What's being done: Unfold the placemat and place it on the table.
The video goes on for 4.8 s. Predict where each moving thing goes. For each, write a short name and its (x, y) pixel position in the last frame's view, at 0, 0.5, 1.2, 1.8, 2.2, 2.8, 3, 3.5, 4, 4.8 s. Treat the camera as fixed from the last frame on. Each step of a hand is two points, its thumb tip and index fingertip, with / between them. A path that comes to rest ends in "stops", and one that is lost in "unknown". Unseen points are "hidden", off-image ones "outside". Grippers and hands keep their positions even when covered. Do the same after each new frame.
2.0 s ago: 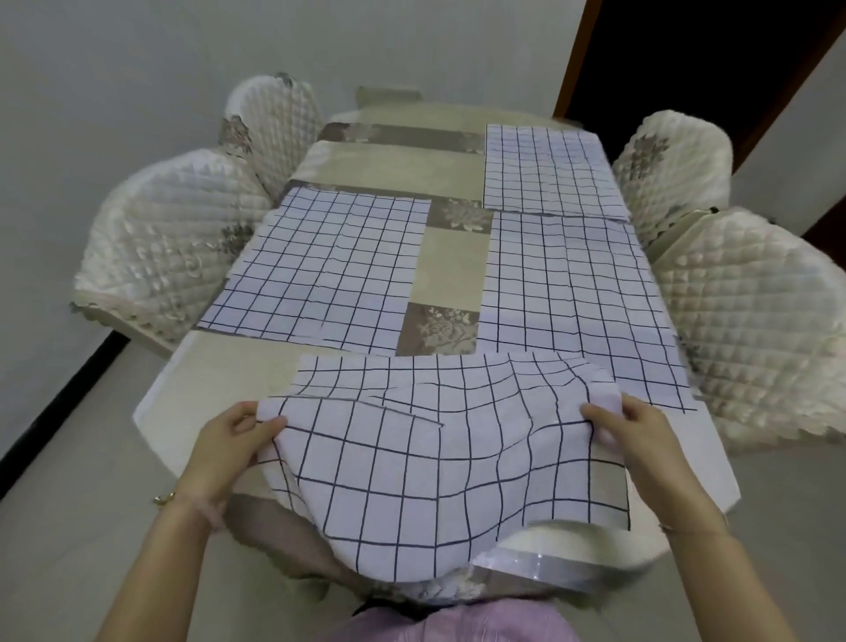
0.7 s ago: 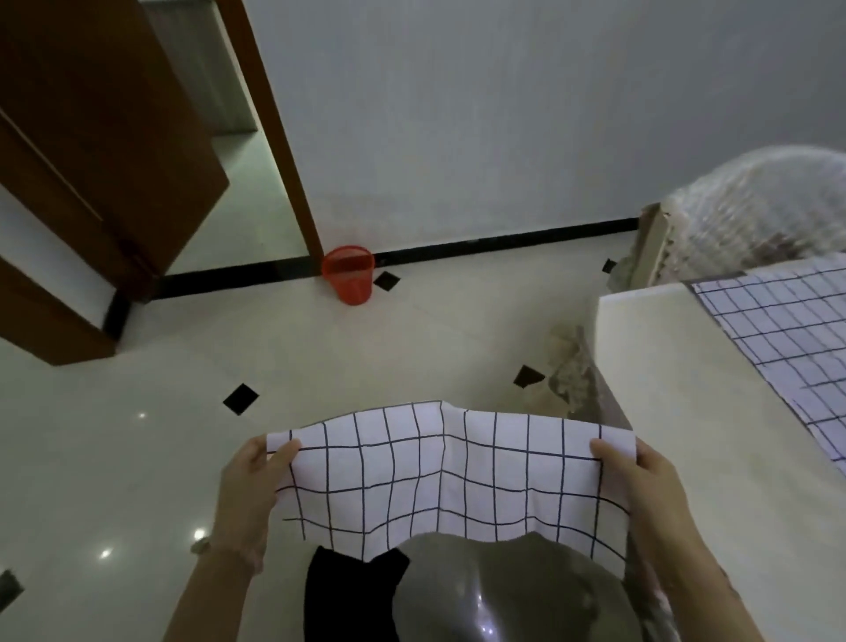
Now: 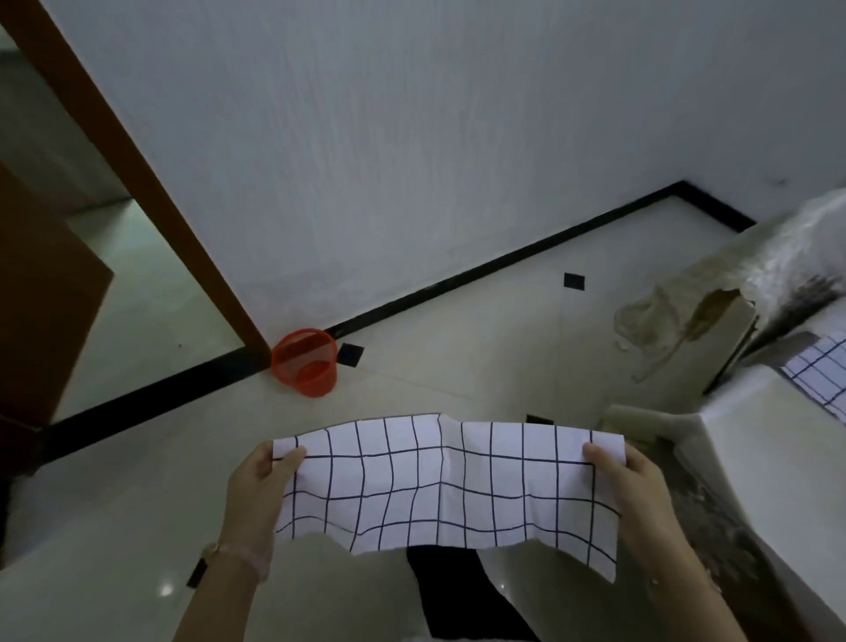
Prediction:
white grid-patterned placemat: (446, 483) (495, 258) (651, 152) (835, 103) outside outside outside outside outside outside
left hand: (302, 451)/(309, 447) (397, 218)/(399, 219) (604, 107)/(606, 110) (786, 68)/(787, 73) outside outside outside outside outside outside
right hand: (589, 447)/(580, 442) (608, 236)/(602, 239) (750, 156)/(748, 161) outside outside outside outside outside outside outside

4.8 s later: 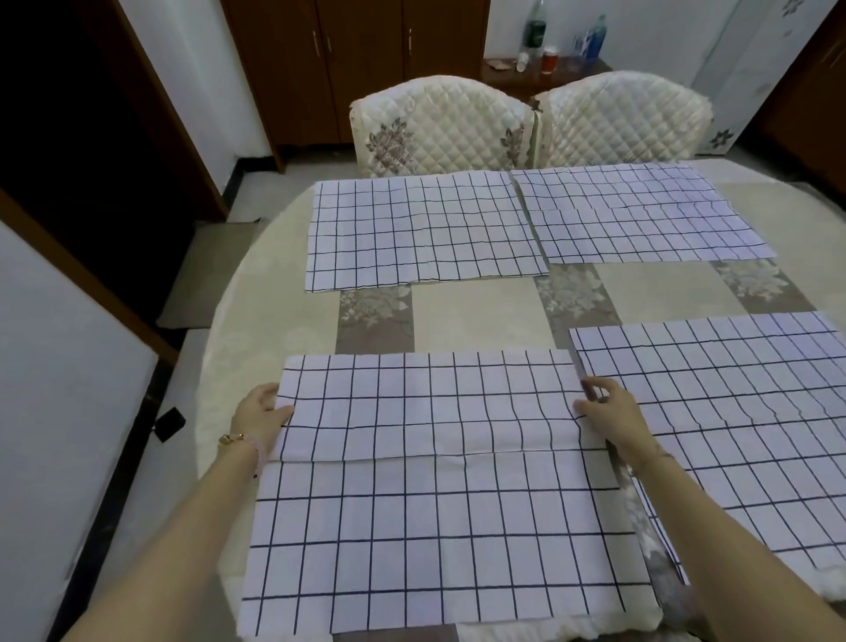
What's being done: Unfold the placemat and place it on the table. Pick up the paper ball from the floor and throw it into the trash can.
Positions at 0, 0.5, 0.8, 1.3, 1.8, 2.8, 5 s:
white grid-patterned placemat: (439, 479) (440, 481) (439, 476) (434, 458) stops
left hand: (290, 409)/(279, 387) (272, 464)/(255, 443) (256, 489)/(248, 467) (393, 500)/(390, 490) (365, 463)/(353, 426) (335, 460)/(313, 415) unknown
right hand: (576, 404)/(582, 381) (595, 444)/(604, 425) (595, 467)/(602, 445) (484, 487)/(475, 455) (482, 489)/(473, 451) (534, 400)/(536, 365) unknown

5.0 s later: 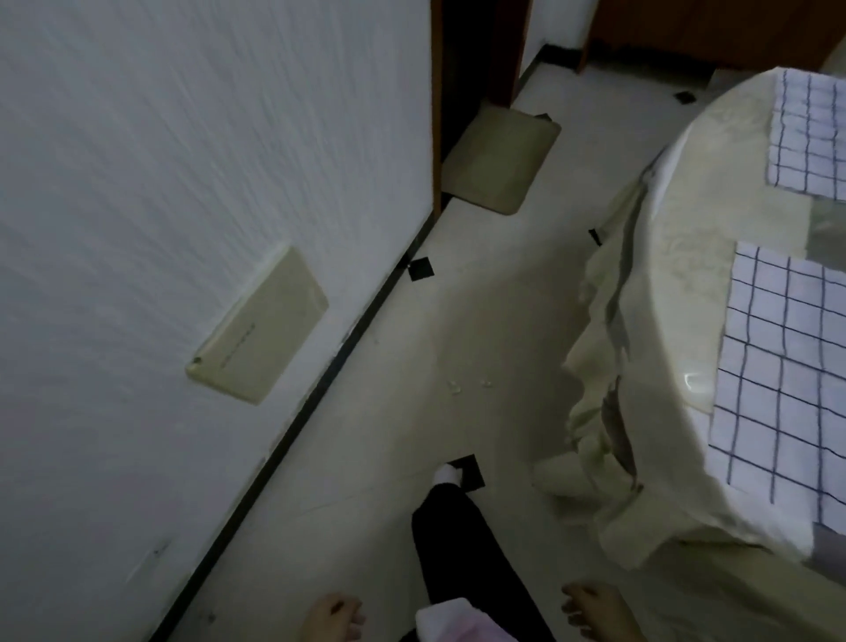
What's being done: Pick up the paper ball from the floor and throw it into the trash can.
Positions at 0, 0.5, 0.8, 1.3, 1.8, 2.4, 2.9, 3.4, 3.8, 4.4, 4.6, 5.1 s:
small white paper ball: (455, 388) (455, 388) (455, 388) (453, 391) (419, 395) (395, 400) (408, 430) (402, 443) (403, 437) (393, 380) (380, 341) (417, 392)
small white paper ball: (486, 383) (486, 383) (486, 383) (484, 389) (494, 421) (483, 453) (474, 482) hidden hidden hidden hidden outside
large crumpled white paper: hidden hidden hidden hidden hidden (440, 463) (440, 463) (439, 484) (443, 473) (464, 411) (482, 394) outside

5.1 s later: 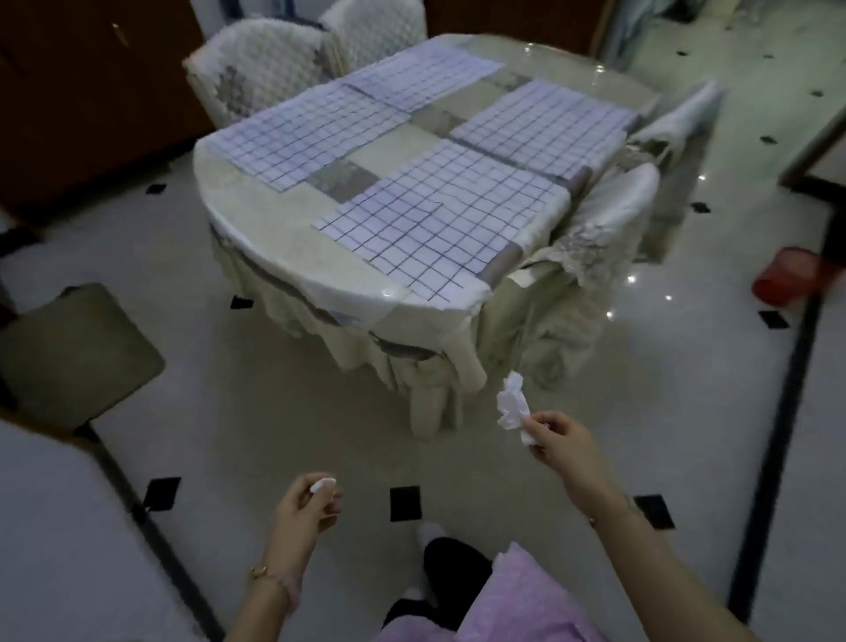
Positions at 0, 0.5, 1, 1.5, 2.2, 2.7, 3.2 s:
small white paper ball: (322, 484) (580, 404) (723, 339) (754, 257) hidden hidden hidden
small white paper ball: (527, 438) (801, 564) outside outside outside outside outside
large crumpled white paper: (512, 401) (823, 520) outside outside outside outside outside
left hand: (330, 483)/(340, 486) (585, 409)/(594, 415) (727, 346)/(736, 347) (754, 262)/(764, 261) (736, 194)/(745, 191) (774, 151)/(780, 149) (826, 210)/(830, 207)
right hand: (521, 419)/(519, 427) (803, 550)/(794, 549) outside outside outside outside outside

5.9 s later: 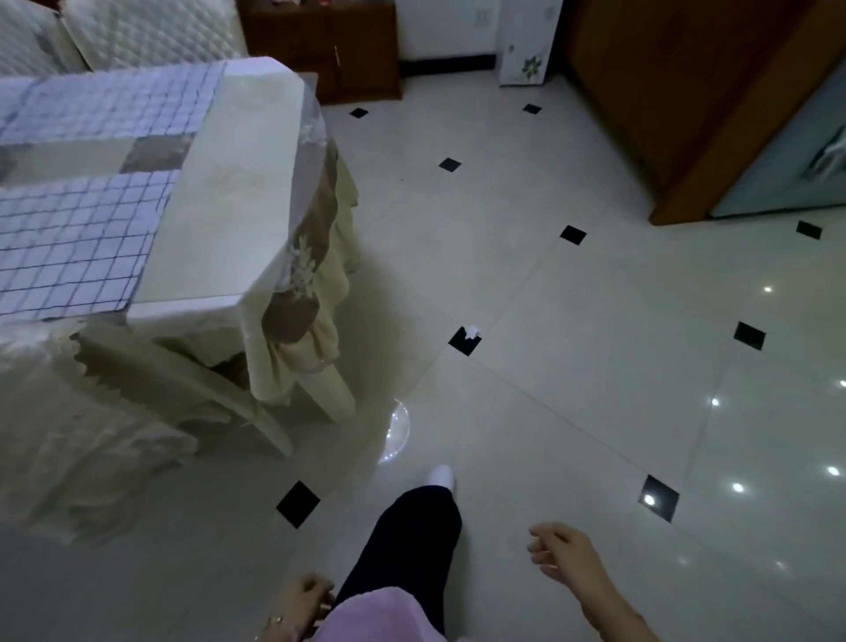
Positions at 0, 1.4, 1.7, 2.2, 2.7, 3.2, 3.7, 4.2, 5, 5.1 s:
jagged crumpled white paper: (472, 331) (472, 331) (467, 333) (431, 314) (409, 302) (420, 304) (477, 241) (555, 177) (674, 248) (640, 275)
crumpled white paper ball: hidden (329, 316) (329, 316) (329, 316) (330, 315) (351, 323) (402, 246) (443, 151) (582, 128) (582, 151)
left hand: (326, 598)/(326, 609) (408, 333)/(408, 335) (394, 350)/(389, 352) (385, 347)/(383, 351) (333, 321)/(325, 311) (350, 323)/(350, 326) (407, 250)/(406, 252) (446, 159)/(444, 161) (587, 143)/(581, 143) (582, 165)/(578, 162)
right hand: (538, 536)/(528, 540) (475, 325)/(473, 319) (465, 333)/(466, 329) (430, 312)/(429, 312) (407, 300)/(405, 301) (418, 302)/(416, 302) (475, 237)/(474, 239) (554, 169)/(551, 172) (685, 242)/(677, 248) (655, 271)/(651, 276)

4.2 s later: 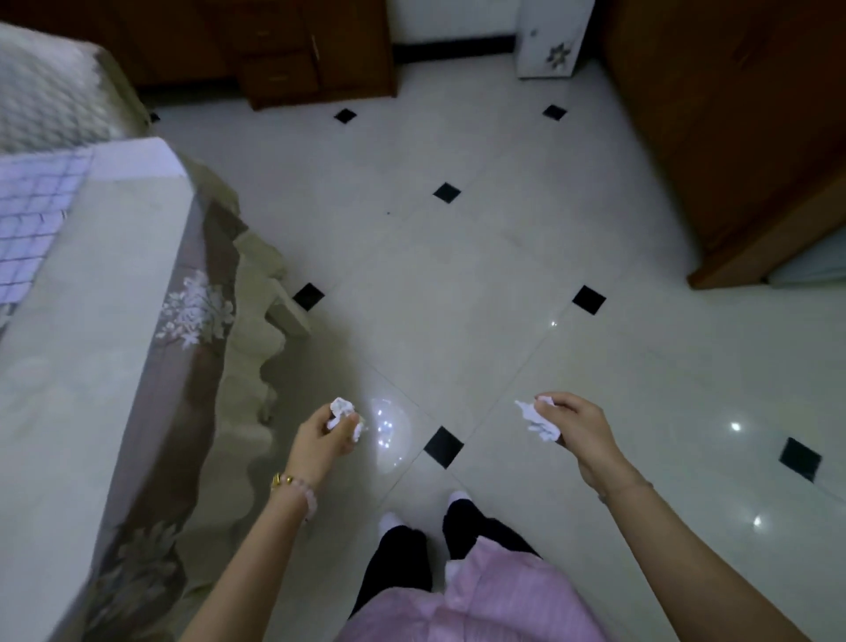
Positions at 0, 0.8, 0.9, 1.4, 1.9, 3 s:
jagged crumpled white paper: (538, 418) outside outside outside hidden outside
crumpled white paper ball: (345, 416) (584, 369) (582, 401) outside outside outside
left hand: (356, 413)/(348, 430) (591, 383)/(582, 387) (582, 411)/(574, 415) outside outside outside
right hand: (536, 403)/(533, 399) outside outside outside outside outside

